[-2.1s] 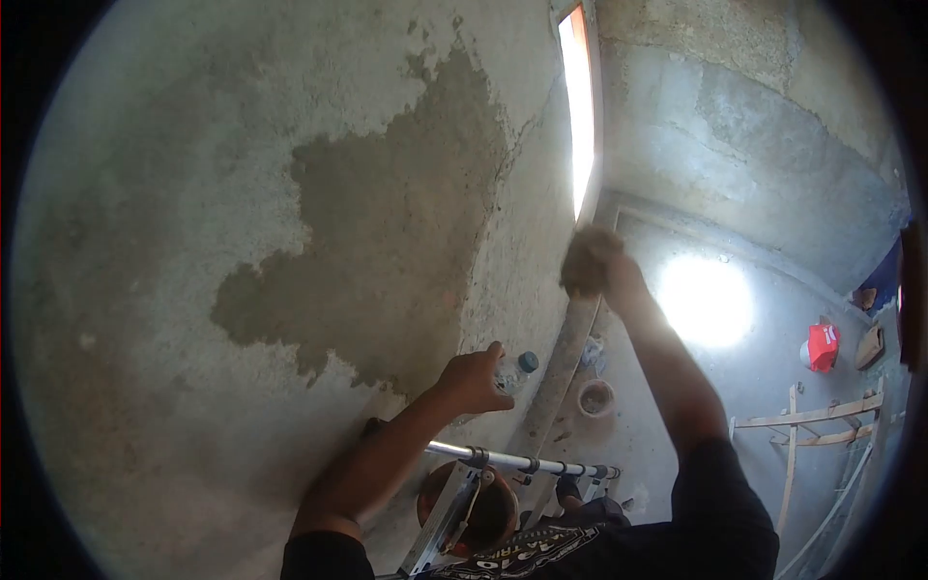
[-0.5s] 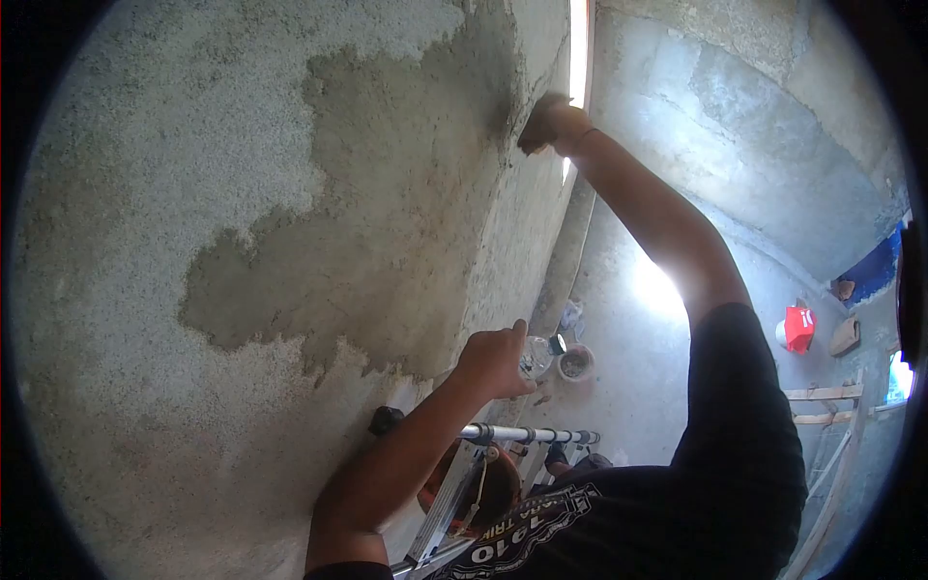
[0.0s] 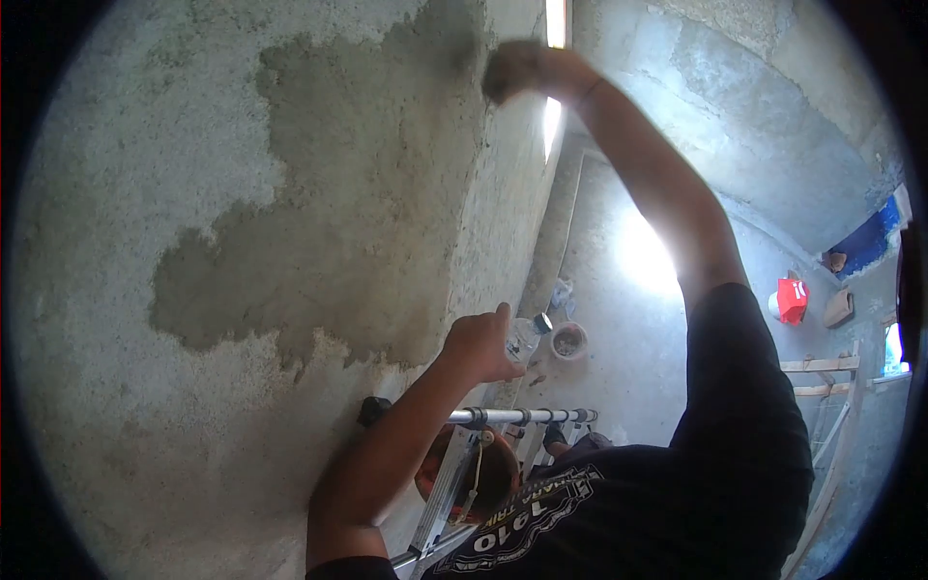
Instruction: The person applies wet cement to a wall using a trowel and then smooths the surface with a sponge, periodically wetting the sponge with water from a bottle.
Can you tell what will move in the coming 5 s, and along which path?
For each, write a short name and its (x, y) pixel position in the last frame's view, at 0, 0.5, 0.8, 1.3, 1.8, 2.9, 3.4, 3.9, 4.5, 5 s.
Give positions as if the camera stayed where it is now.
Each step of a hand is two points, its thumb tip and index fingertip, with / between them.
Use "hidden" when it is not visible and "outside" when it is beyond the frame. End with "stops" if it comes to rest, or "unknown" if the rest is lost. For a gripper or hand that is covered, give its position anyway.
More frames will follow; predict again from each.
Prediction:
cement-stained sponge: (506, 71) (504, 51) (474, 85) (475, 70) (470, 59) (476, 122) (478, 137) (484, 146) (512, 116) (491, 92)
right hand: (501, 77)/(492, 81) (489, 70)/(481, 65) (478, 75)/(464, 74) (475, 83)/(468, 76) (476, 44)/(465, 40) (480, 109)/(473, 100) (476, 103)/(478, 115) (479, 120)/(480, 127) (517, 89)/(497, 97) (500, 96)/(498, 89)

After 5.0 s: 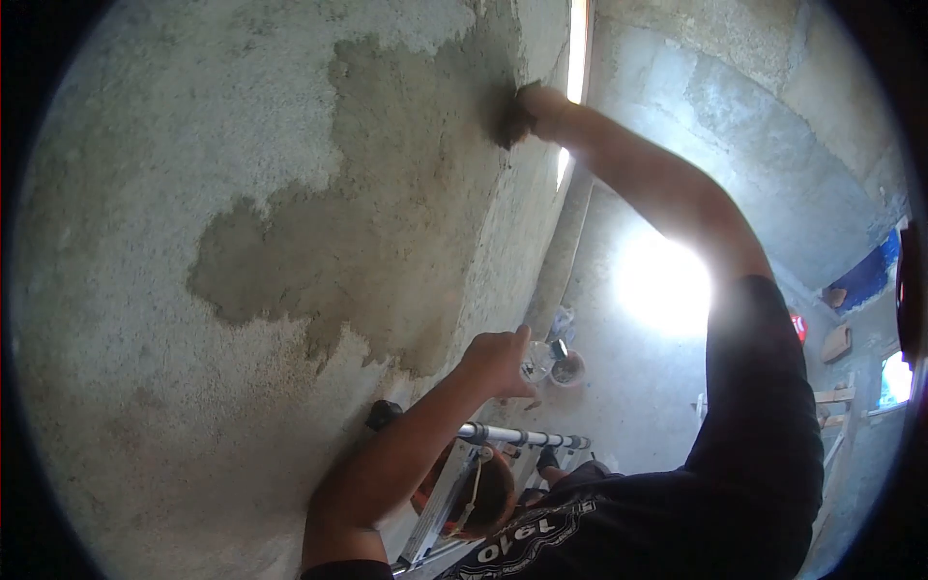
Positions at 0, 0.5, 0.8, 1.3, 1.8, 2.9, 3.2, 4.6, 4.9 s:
cement-stained sponge: (518, 116) (533, 111) (532, 5) (497, 42) (470, 39) (607, 382) (585, 400) (569, 407) (567, 412)
clear plastic water bottle with blue cap: (535, 361) (535, 362) (536, 360) (536, 360) (537, 359) (545, 369) (548, 384) (540, 392) (541, 392)
left hand: (529, 392)/(516, 344) (526, 394)/(516, 344) (525, 392)/(516, 343) (527, 393)/(516, 343) (525, 396)/(518, 344) (530, 396)/(544, 345) (523, 406)/(553, 362) (514, 389)/(532, 375) (515, 391)/(536, 375)
right hand: (525, 121)/(524, 114) (525, 103)/(524, 96) outside/(506, 2) (498, 24)/(484, 31) (473, 23)/(454, 35) (614, 372)/(603, 359) (595, 393)/(587, 380) (580, 404)/(569, 390) (579, 408)/(567, 394)

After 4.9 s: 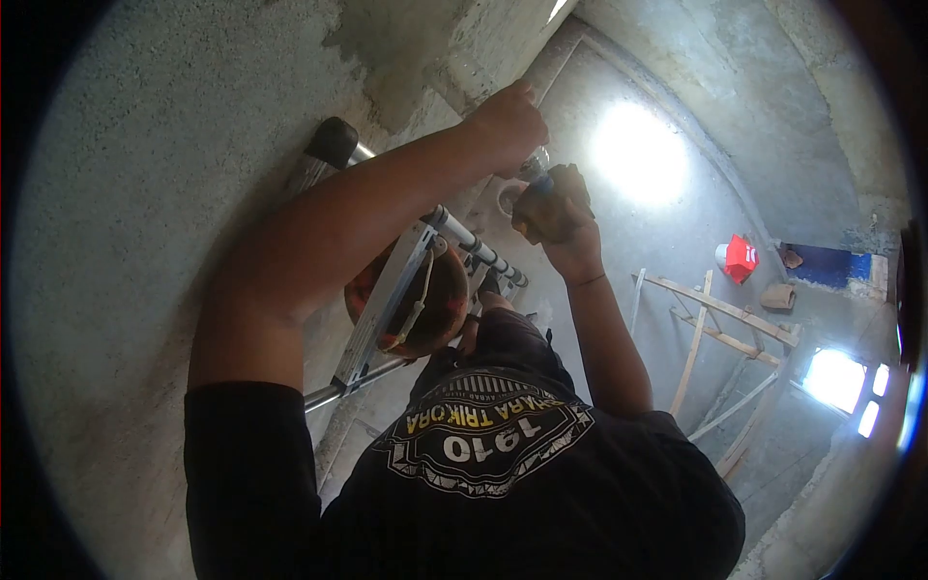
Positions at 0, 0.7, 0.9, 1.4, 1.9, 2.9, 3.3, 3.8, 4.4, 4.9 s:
cement-stained sponge: (551, 203) (563, 188) (558, 187) (556, 187) (560, 182) (613, 112) outside hidden outside hidden
clear plastic water bottle with blue cap: (531, 164) (538, 137) (538, 141) (541, 141) (541, 134) (539, 106) (537, 98) stops
left hand: (500, 156)/(527, 144) (504, 140)/(538, 114) (505, 134)/(538, 123) (518, 123)/(544, 124) (516, 119)/(546, 115) (526, 135)/(515, 88) (524, 129)/(520, 83) (516, 122)/(515, 80) (519, 126)/(516, 82) (524, 130)/(519, 81)
right hand: (567, 200)/(553, 183) (577, 191)/(569, 167) (573, 188)/(562, 166) (571, 185)/(561, 166) (579, 178)/(565, 159) (628, 108)/(619, 89) outside unknown

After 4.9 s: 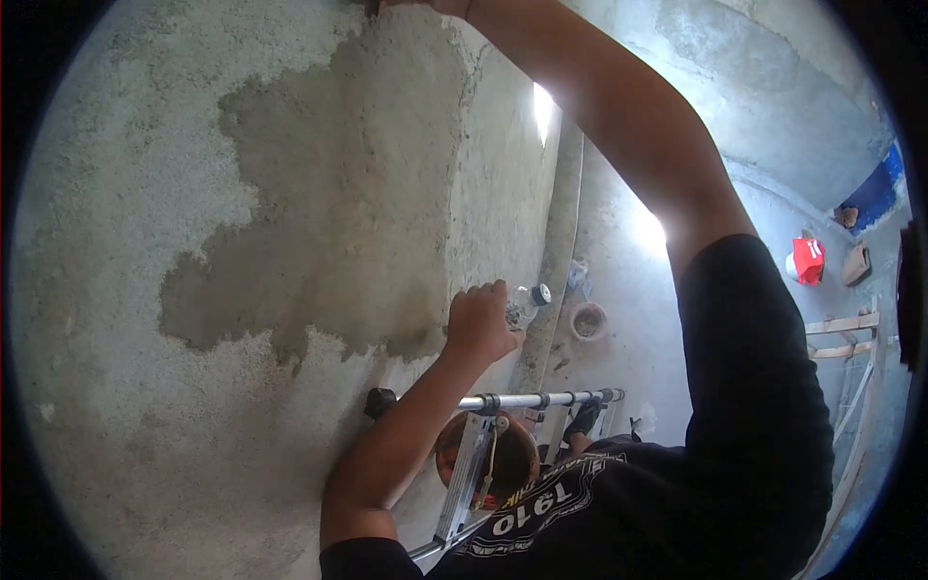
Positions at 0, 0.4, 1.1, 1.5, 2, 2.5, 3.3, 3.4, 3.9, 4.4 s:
cement-stained sponge: (374, 7) (422, 30) (432, 11) (444, 60) (451, 78) outside (428, 68) (509, 104) (547, 420) hidden
right hand: (420, 22)/(418, 9) (444, 41)/(440, 31) (460, 25)/(454, 18) (468, 72)/(457, 59) (483, 88)/(466, 75) outside (430, 24)/(416, 25) (523, 71)/(496, 73) (554, 426)/(546, 420) (508, 480)/(508, 475)

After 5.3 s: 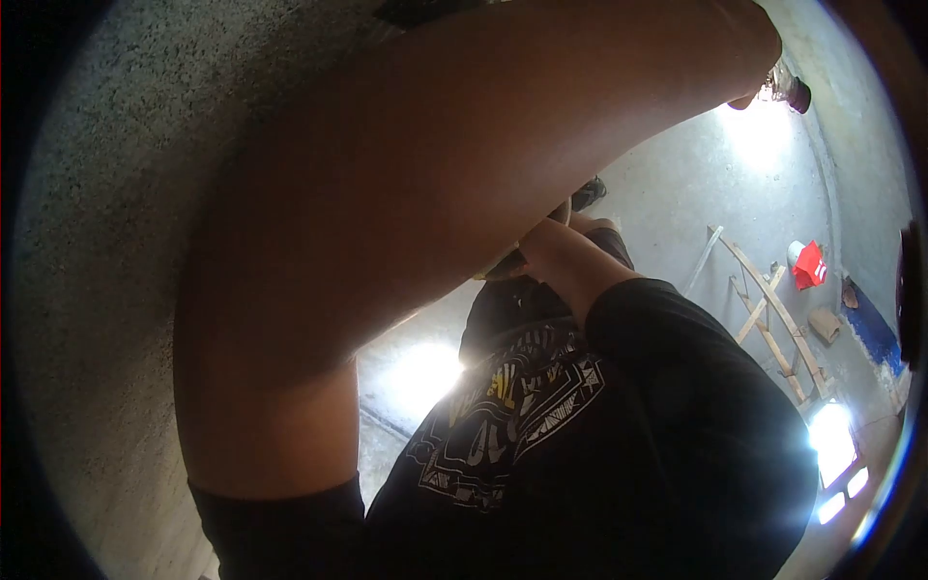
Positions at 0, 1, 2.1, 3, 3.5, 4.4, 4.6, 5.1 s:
clear plastic water bottle with blue cap: (776, 84) (764, 76) (738, 109) (747, 97) (745, 100) (742, 90) stops
left hand: (721, 85)/(727, 40) (721, 82)/(719, 36) (713, 136)/(722, 76) (725, 128)/(730, 64) (722, 129)/(730, 68) (713, 115)/(722, 55) stops
right hand: (462, 189)/(464, 182) (618, 234)/(600, 223) unknown

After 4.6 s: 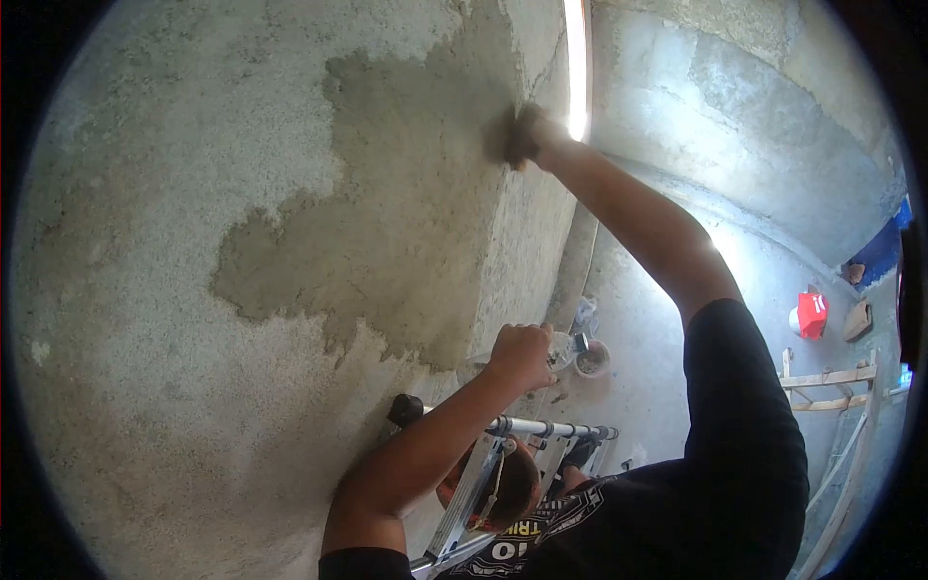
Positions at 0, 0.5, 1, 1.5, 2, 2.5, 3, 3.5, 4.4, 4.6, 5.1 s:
cement-stained sponge: (523, 136) (524, 115) (511, 101) (509, 81) (525, 122) (554, 92) (570, 146) (601, 354) (587, 370) (588, 367) (609, 263)
clear plastic water bottle with blue cap: (560, 351) (559, 351) (560, 352) (560, 353) (566, 359) (569, 364) (565, 349) (559, 347) (556, 358) (553, 350) (557, 319)
left hand: (549, 378)/(539, 342) (550, 378)/(539, 340) (549, 378)/(540, 341) (549, 379)/(541, 342) (556, 387)/(549, 349) (564, 392)/(555, 348) (559, 378)/(549, 338) (546, 375)/(545, 334) (533, 358)/(544, 346) (530, 358)/(537, 341) (557, 345)/(540, 306)
right hand: (518, 117)/(518, 117) (527, 152)/(535, 128) (524, 101)/(517, 97) (530, 99)/(524, 80) (531, 137)/(530, 112) (550, 101)/(544, 90) (583, 135)/(569, 122) (612, 343)/(598, 337) (599, 358)/(584, 356) (601, 357)/(585, 352) (620, 251)/(604, 239)

